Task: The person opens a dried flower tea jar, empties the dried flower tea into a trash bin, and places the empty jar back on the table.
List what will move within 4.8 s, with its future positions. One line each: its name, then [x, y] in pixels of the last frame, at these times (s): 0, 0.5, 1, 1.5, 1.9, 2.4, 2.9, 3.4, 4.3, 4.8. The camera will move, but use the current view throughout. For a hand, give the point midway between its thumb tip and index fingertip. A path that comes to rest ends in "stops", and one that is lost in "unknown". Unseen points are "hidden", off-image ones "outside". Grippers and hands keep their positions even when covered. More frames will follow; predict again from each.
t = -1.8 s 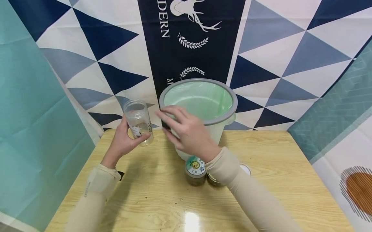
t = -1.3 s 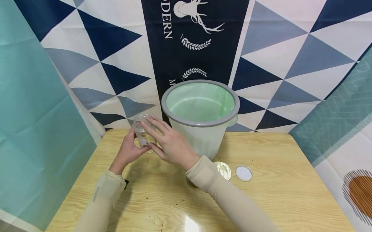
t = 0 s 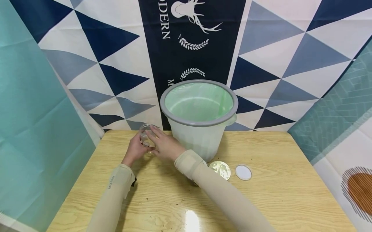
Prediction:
clear plastic tea jar: [196, 175] [196, 175] [196, 175] [196, 175] [196, 175] [196, 175] [196, 173] [196, 171] [191, 166] [192, 165]
left hand: [157, 139] [154, 139] [152, 139] [161, 147] [185, 167] [200, 172] [204, 170] [203, 169] [201, 166] [201, 166]
right hand: [155, 141] [153, 141] [153, 143] [162, 151] [180, 156] [196, 162] [202, 163] [203, 161] [200, 155] [198, 154]

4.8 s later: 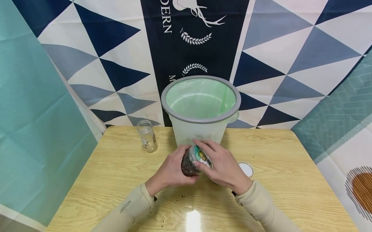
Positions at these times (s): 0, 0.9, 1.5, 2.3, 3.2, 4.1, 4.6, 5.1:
round jar lid with green label: [202, 158] [201, 159] [202, 161] [204, 160] [204, 162] [205, 163] stops
right hand: [199, 152] [200, 154] [201, 156] [205, 159] [206, 160] [207, 162] [207, 162] [206, 165]

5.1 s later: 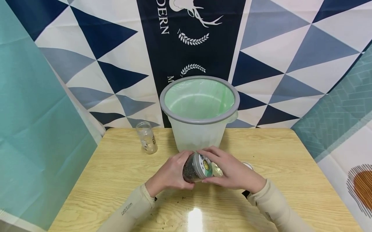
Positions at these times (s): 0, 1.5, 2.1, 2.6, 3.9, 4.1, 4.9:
round jar lid with green label: [205, 166] [206, 167] [206, 165] [205, 164] [207, 166] [206, 167] [212, 166]
right hand: [206, 165] [208, 166] [206, 164] [207, 161] [206, 164] [206, 167] [214, 166]

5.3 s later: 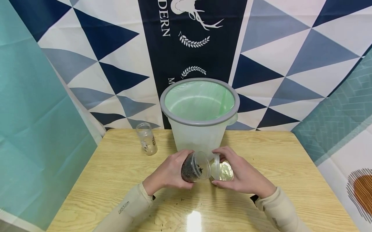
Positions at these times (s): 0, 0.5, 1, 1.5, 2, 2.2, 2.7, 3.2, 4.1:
clear plastic tea jar: [195, 167] [195, 166] [194, 165] [193, 165] [194, 165] [194, 165] [193, 165] [193, 165] [167, 129]
round jar lid with green label: [216, 167] [227, 163] [236, 153] [246, 141] [251, 142] [252, 143] [254, 150] [255, 154] [256, 156]
left hand: [200, 170] [201, 168] [199, 167] [199, 168] [199, 167] [199, 167] [198, 168] [199, 168] [176, 130]
right hand: [218, 167] [228, 161] [236, 149] [248, 139] [254, 139] [256, 139] [258, 145] [259, 151] [259, 115]

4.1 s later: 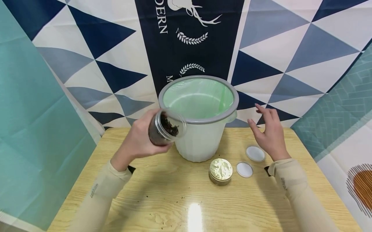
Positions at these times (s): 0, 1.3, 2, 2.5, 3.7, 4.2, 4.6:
clear plastic tea jar: [166, 128] [173, 81] [179, 69] [177, 73] [177, 74] stops
left hand: [174, 129] [178, 83] [184, 70] [183, 73] stops
right hand: [258, 112] [219, 118] stops

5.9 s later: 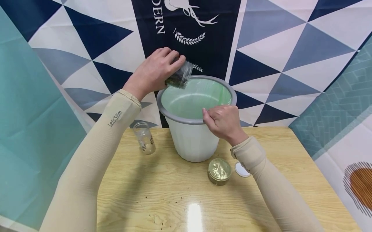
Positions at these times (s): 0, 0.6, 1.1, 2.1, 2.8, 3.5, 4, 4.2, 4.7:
left hand: [182, 69] [181, 66] [182, 65] [185, 62] [184, 60] [187, 59] [191, 60] [191, 61] [177, 76]

